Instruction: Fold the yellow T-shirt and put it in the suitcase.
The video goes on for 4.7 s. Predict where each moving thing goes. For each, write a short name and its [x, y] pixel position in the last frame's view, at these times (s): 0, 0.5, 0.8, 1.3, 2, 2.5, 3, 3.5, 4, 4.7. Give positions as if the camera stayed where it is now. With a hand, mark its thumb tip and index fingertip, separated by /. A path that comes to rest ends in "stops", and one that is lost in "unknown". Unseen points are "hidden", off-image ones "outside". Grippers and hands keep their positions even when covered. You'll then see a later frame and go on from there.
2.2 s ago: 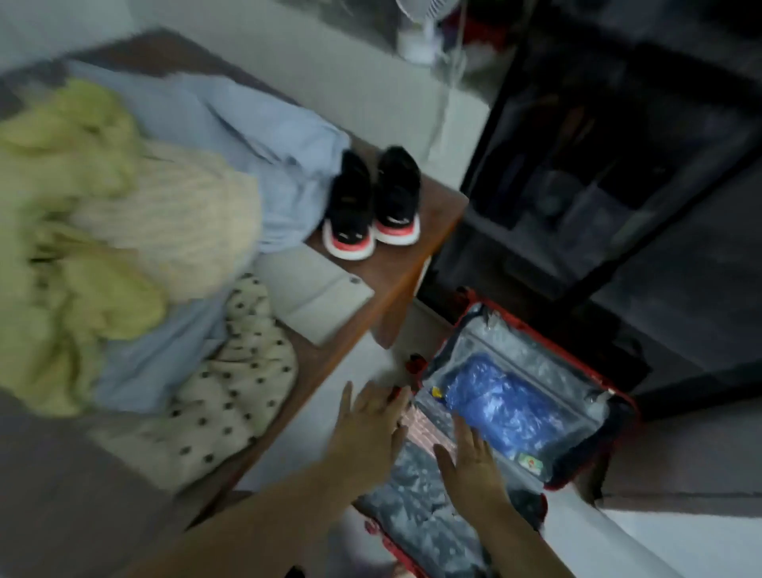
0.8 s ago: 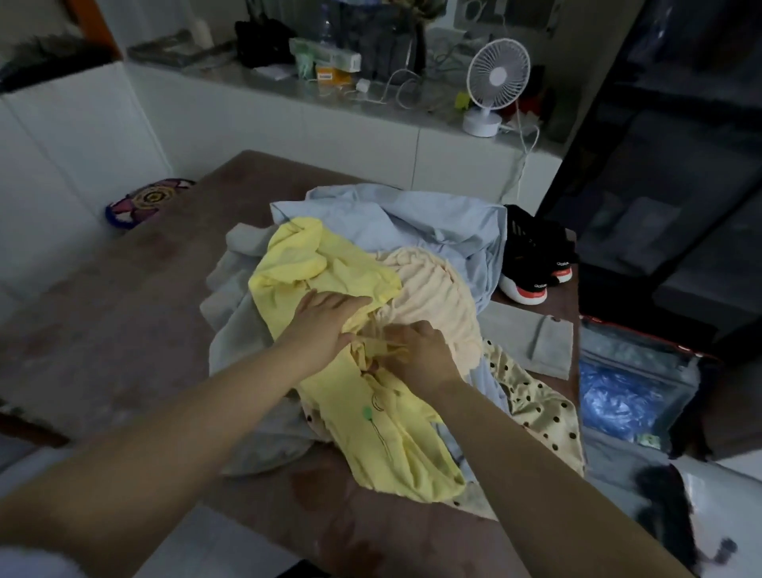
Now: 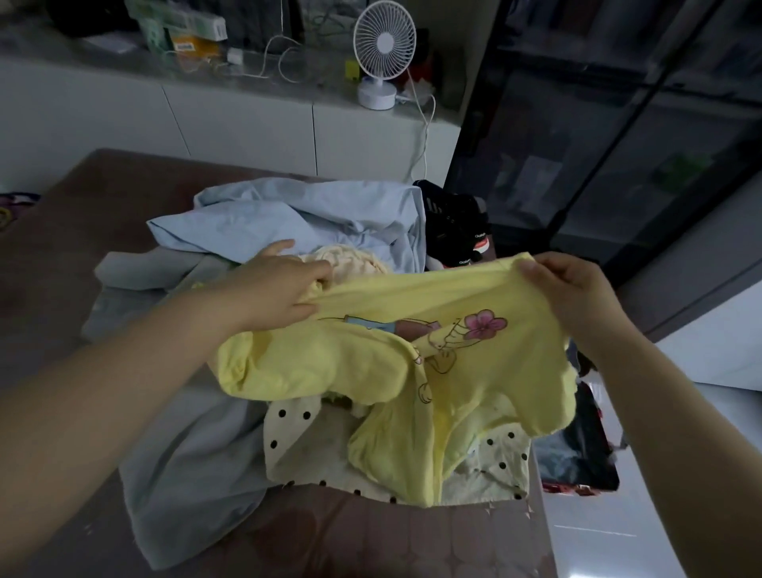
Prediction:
yellow printed T-shirt: [411, 352] [315, 299] [307, 314] [328, 318] [345, 321] [376, 340] [384, 343] [375, 345] [371, 350] [364, 401]
left hand: [330, 306]/[326, 287] [231, 254]/[212, 246] [246, 300]/[225, 260] [259, 261]/[260, 268] [281, 234]/[278, 237] [269, 252]/[263, 250] [306, 344]/[289, 322] [266, 339]/[250, 329] [224, 324]/[225, 324] [238, 397]/[214, 396]
right hand: [519, 260]/[511, 273] [384, 236]/[383, 203] [402, 358]/[388, 314] [468, 331]/[467, 318] [370, 369]/[361, 381] [487, 352]/[480, 355] [476, 423]/[479, 423] [465, 423]/[469, 421] [527, 398]/[554, 400] [495, 461]/[502, 465]

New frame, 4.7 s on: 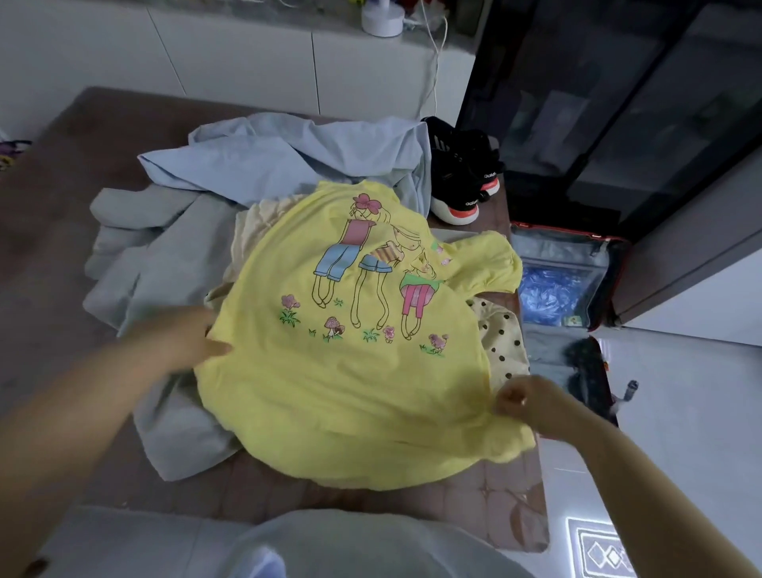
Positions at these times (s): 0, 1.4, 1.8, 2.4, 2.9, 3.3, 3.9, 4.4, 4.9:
yellow printed T-shirt: [363, 340] [367, 330] [369, 266] [368, 322] [376, 318] [366, 404] [351, 422] [346, 354] [356, 322]
left hand: [237, 332]/[214, 330] [384, 183]/[378, 182] unknown
right hand: [490, 397]/[497, 401] [530, 289]/[519, 277] [596, 89]/[585, 89] [580, 234]/[574, 220] [568, 176]/[572, 175] [537, 506]/[548, 498] [461, 344]/[454, 316] [498, 313]/[512, 311] [516, 254]/[540, 246]

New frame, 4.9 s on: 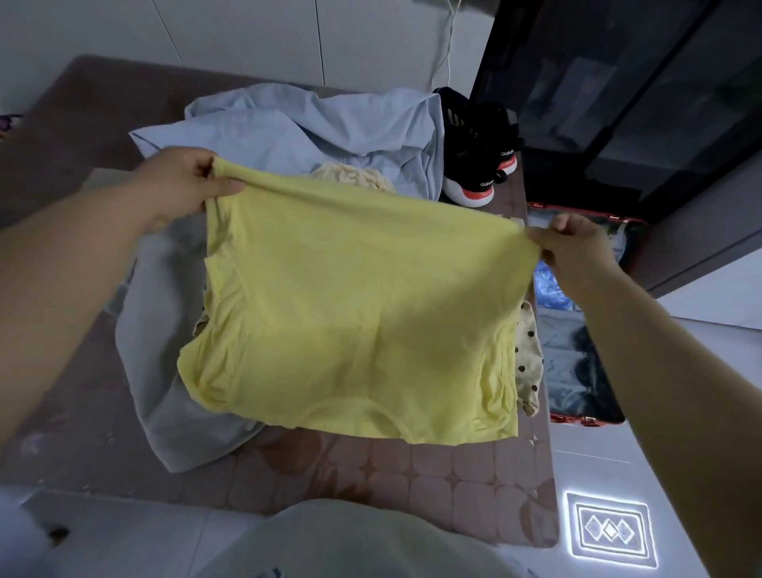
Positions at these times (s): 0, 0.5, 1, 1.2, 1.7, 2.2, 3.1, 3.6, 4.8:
yellow printed T-shirt: [363, 312] [336, 315] [361, 325] [396, 333] [431, 352] [427, 337] [432, 333] [400, 333] [417, 395]
left hand: [244, 185]/[241, 187] [258, 226]/[255, 229] [295, 236]/[294, 246] [345, 229]/[341, 246] [420, 241]/[418, 218] [374, 198]/[368, 201] [383, 215]/[358, 209] [361, 220]/[338, 206] [348, 417]/[358, 415]
right hand: [536, 240]/[563, 233] [370, 334]/[367, 303] [227, 301]/[266, 289] [333, 316]/[347, 288] [487, 382]/[486, 360] [502, 353]/[491, 344] [387, 434]/[376, 430] [415, 332]/[410, 303] [481, 400]/[464, 401]

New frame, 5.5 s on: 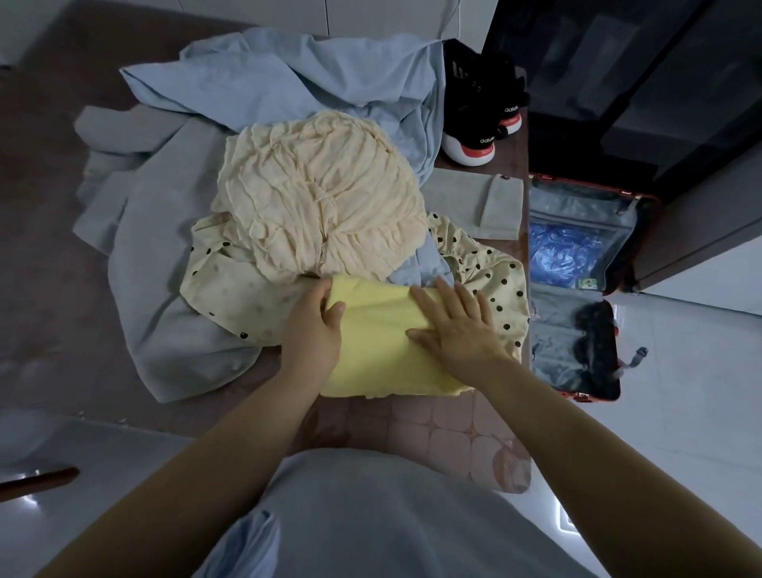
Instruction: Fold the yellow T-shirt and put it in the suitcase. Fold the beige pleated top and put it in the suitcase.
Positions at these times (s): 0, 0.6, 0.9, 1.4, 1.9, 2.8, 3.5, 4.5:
yellow printed T-shirt: [391, 340] [397, 342] [435, 360] [608, 364] [646, 344] [559, 323] [593, 305] [568, 321]
left hand: [338, 299]/[328, 284] [349, 332]/[328, 347] [393, 327]/[380, 335] [600, 322]/[578, 336] [628, 306]/[605, 312] [543, 317]/[531, 303] [587, 303]/[577, 290] [524, 395]/[469, 330]
right hand: [410, 329]/[416, 284] [442, 342]/[465, 308] [490, 352]/[490, 344] [689, 379]/[669, 371] [714, 325]/[701, 326] [581, 323]/[589, 311] [612, 312]/[613, 291] [561, 344]/[550, 301]

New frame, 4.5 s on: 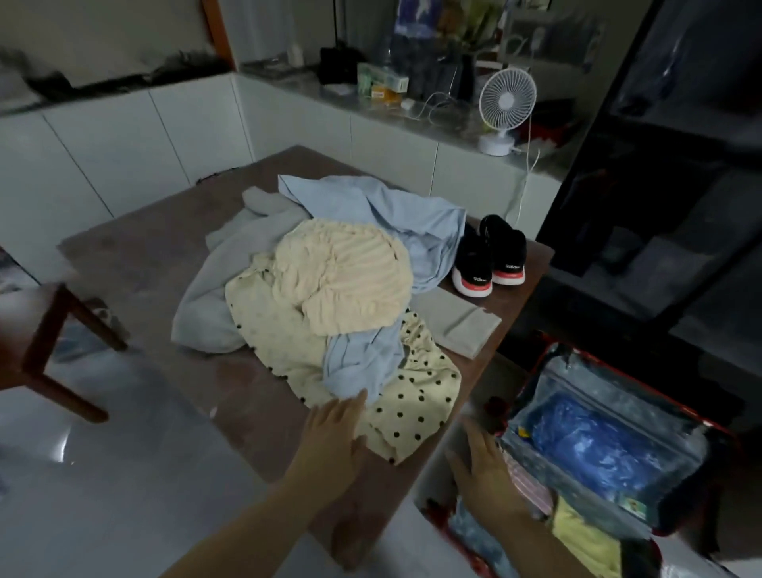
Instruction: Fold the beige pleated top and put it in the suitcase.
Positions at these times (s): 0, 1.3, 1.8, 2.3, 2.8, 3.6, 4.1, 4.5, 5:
beige pleated top with black collar: [342, 274] [365, 274] [391, 334] [385, 332] [370, 363] [376, 367] [378, 325] [375, 316] [379, 310]
left hand: [361, 435]/[365, 382] [302, 200]/[310, 201] [347, 221]/[355, 217] [310, 337]/[331, 323] [348, 240]/[349, 241] [348, 266]/[349, 251] [321, 209]/[327, 203] [337, 253]/[350, 237] [305, 298]/[319, 308]
right hand: [448, 447]/[460, 410] [409, 271]/[402, 264] [460, 307]/[451, 298] [384, 360]/[383, 341] [409, 329]/[412, 314] [416, 314]/[405, 306] [462, 276]/[460, 276] [369, 350]/[390, 323] [482, 285]/[496, 280]

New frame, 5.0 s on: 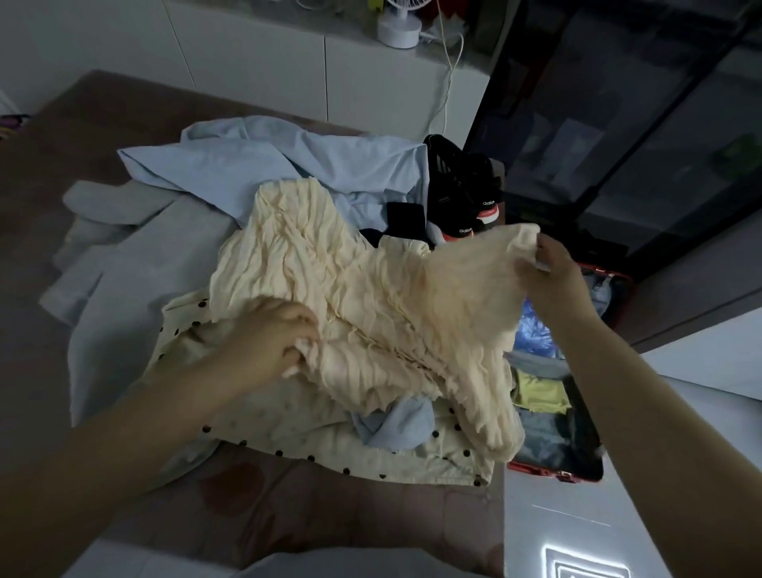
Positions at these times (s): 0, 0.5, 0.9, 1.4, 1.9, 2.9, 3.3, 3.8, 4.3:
beige pleated top with black collar: [375, 312] [384, 301] [351, 331] [361, 345] [351, 338] [345, 385] [341, 375] [329, 381] [351, 378]
left hand: [299, 356]/[315, 353] [306, 265]/[315, 270] [222, 280]/[214, 273] [276, 418]/[238, 380] [212, 318]/[217, 321] [205, 327]/[188, 319] [222, 260]/[203, 262] [244, 192]/[240, 171] [258, 240]/[246, 241]
right hand: [517, 257]/[522, 243] [491, 395]/[485, 367] [503, 354]/[515, 327] [490, 434]/[509, 412] [482, 387]/[478, 390] [400, 462]/[397, 442] [407, 353]/[418, 317] [355, 344]/[359, 298] [431, 335]/[436, 311]

